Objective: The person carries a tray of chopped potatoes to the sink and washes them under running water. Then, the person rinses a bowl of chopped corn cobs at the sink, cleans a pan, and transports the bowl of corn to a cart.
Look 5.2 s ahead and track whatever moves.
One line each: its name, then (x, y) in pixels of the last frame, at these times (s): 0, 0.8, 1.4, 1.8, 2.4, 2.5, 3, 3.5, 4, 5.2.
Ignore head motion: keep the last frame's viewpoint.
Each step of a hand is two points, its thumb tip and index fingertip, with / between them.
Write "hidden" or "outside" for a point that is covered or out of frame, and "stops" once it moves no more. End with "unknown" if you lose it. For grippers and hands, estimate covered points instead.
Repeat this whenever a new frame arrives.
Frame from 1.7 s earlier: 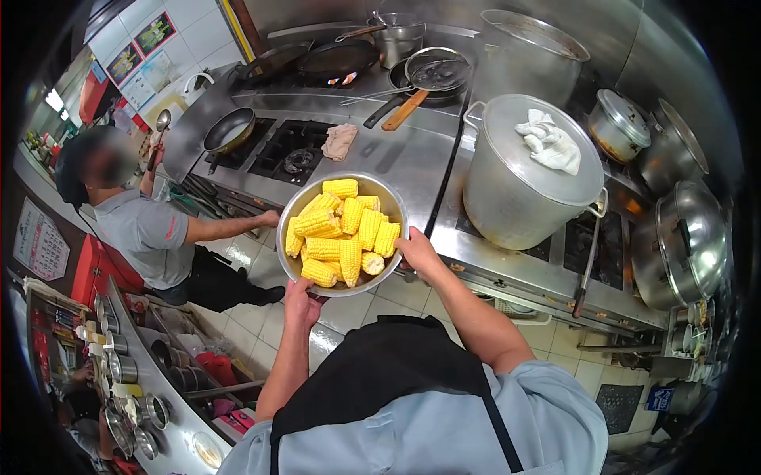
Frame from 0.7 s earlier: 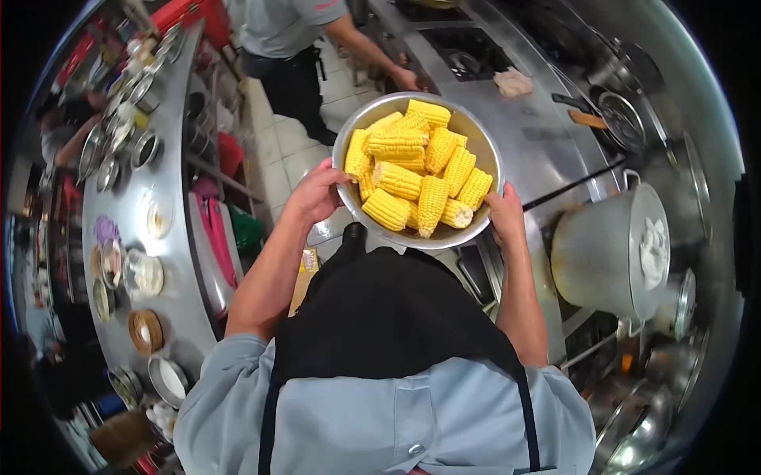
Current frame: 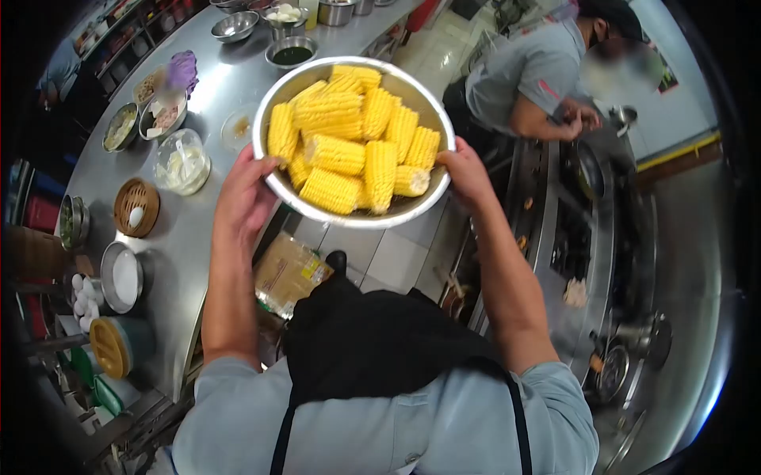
steel bowl of corn cobs: (353, 141) (358, 17) outside outside (559, 50) (568, 58) (585, 121) stops
left hand: (273, 159)/(276, 136) (308, 44)/(301, 37) outside outside (544, 26)/(544, 27) (557, 36)/(558, 37) (582, 97)/(584, 98) (578, 105)/(576, 105) (605, 104)/(602, 112) (610, 122)/(613, 129)
right hand: (437, 157)/(432, 141) (415, 18)/(404, 14) (457, 16)/(451, 13) (505, 27)/(502, 25) (566, 79)/(567, 80) (573, 84)/(575, 86) (586, 132)/(585, 139) (603, 144)/(605, 155) (618, 148)/(623, 153) (601, 114)/(604, 125)

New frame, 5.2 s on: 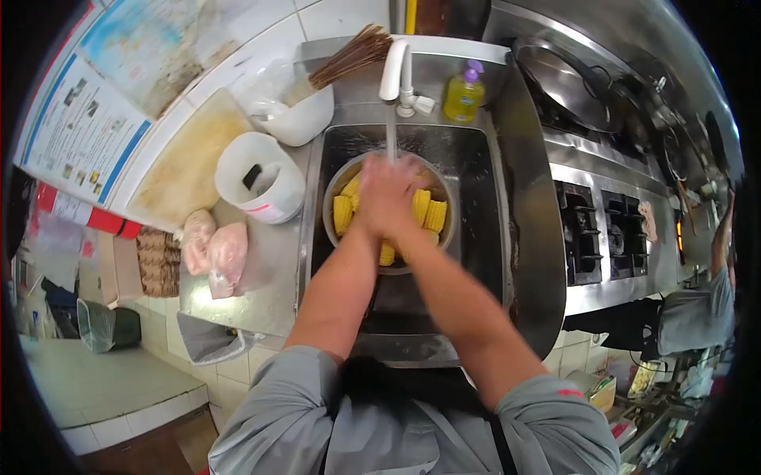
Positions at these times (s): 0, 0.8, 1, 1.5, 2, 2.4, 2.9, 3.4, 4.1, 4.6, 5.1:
yellow corn cob piece: hidden hidden hidden hidden hidden hidden hidden (399, 202) (408, 201) (378, 165) (365, 193)
left hand: (383, 156)/(409, 149) (339, 173)/(391, 167) (308, 185)/(365, 179) (292, 196)/(349, 184) (344, 162)/(370, 160) (387, 149)/(401, 161) (383, 163)/(381, 157) (374, 204)/(373, 183) (389, 229)/(372, 206) (383, 163)/(390, 171) (371, 203)/(358, 175)
right hand: (369, 186)/(386, 169) (388, 172)/(389, 172) (376, 192)/(374, 183) (375, 197)/(386, 180) (378, 177)/(373, 169) (386, 179)/(392, 165) (394, 176)/(397, 172) (396, 183)/(400, 178) (408, 182)/(410, 176) (381, 160)/(385, 160) (366, 259)/(376, 245)

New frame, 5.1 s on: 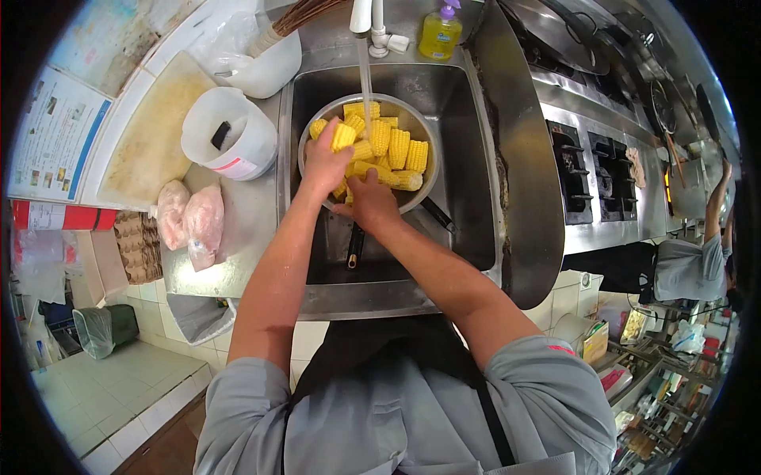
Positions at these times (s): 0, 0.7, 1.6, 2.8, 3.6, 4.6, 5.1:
yellow corn cob piece: (341, 135) (324, 135) (324, 135) hidden hidden hidden hidden
left hand: (348, 145)/(332, 118) (329, 160)/(324, 167) (333, 184)/(320, 182) (355, 98)/(367, 98) (345, 119)/(342, 119) (355, 139)/(338, 124) (328, 135)/(333, 128)
right hand: (348, 205)/(357, 189) (361, 101)/(362, 101) (333, 150)/(329, 127) (374, 104)/(381, 105) (398, 115)/(406, 109) (368, 105)/(364, 114) (355, 128)/(355, 119)

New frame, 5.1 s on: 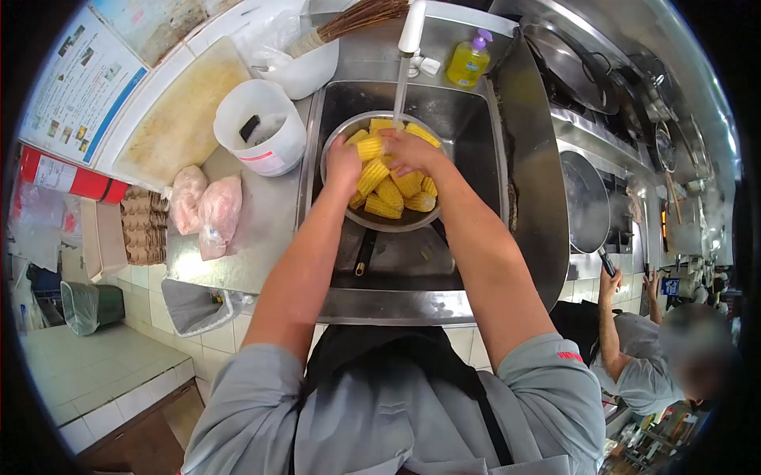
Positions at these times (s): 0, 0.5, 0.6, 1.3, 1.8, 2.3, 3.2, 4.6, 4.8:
steel bowl of corn cobs: (386, 171) (386, 171) (386, 171) (388, 172) (390, 179) (393, 191) (399, 190) (391, 159) (391, 159)
yellow corn cob piece: hidden hidden hidden hidden hidden hidden hidden (394, 147) (407, 165)
left hand: (355, 144)/(359, 138) (337, 201)/(339, 201) (332, 198)/(343, 200) (358, 200)/(341, 191) (336, 178)/(324, 169) (338, 180)/(326, 172) (336, 171)/(335, 173) (401, 153)/(389, 135) (410, 171)/(396, 147)
right hand: (383, 141)/(383, 133) (402, 190)/(408, 167) (397, 184)/(401, 160) (443, 149)/(447, 144) (417, 152)/(415, 135) (394, 153)/(398, 152) (454, 179)/(454, 185) (402, 139)/(402, 142) (428, 151)/(430, 158)

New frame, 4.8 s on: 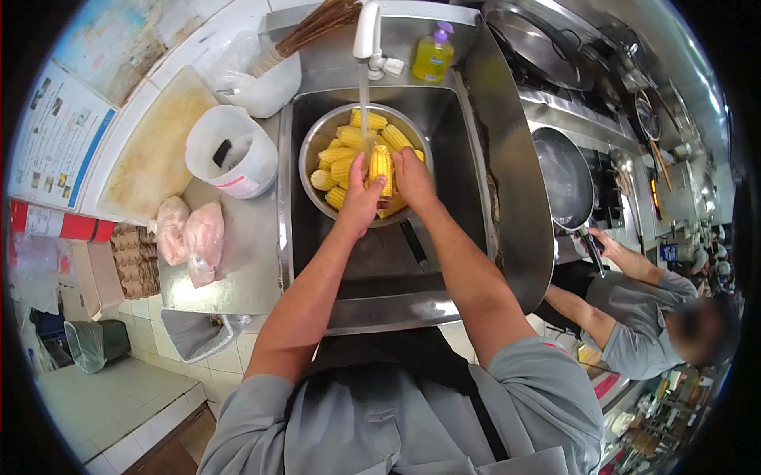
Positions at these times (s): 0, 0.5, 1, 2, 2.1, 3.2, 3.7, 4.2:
yellow corn cob piece: (380, 170) (384, 176) (369, 173) (361, 133) (364, 134) (343, 167) (329, 169) (329, 169)
left hand: (383, 176)/(366, 153) (390, 187)/(372, 152) (364, 171)/(367, 158) (344, 116)/(368, 120) (345, 113)/(369, 118) (338, 172)/(335, 166) (346, 210)/(330, 194) (343, 205)/(336, 192)
right hand: (399, 153)/(403, 160) (385, 161)/(390, 149) (397, 191)/(407, 191) (418, 238)/(421, 223) (409, 207)/(411, 194) (355, 175)/(358, 155) (363, 179)/(373, 158) (336, 177)/(330, 147)

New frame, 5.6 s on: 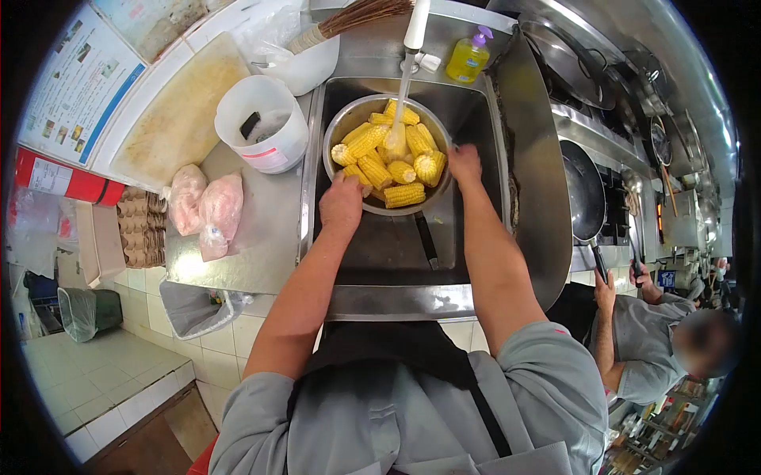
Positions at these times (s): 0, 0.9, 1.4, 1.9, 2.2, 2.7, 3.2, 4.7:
steel bowl of corn cobs: (389, 154) (402, 196) (293, 250) (279, 260) (278, 257) stops
blue-green scouring pad: hidden hidden hidden hidden hidden (244, 87) (442, 107) (424, 155)
left hand: (358, 186)/(353, 184) (352, 236)/(344, 220) (226, 293)/(228, 289) (202, 278)/(208, 293) (210, 298)/(217, 306) (156, 319)/(164, 295) (355, 81)/(398, 93) (406, 130)/(455, 140)
right hand: (445, 145)/(453, 151) (469, 176)/(471, 171) (375, 226)/(381, 217) (338, 201)/(359, 198) (248, 126)/(251, 119) (251, 100)/(241, 76) (426, 106)/(441, 107) (420, 154)/(429, 143)

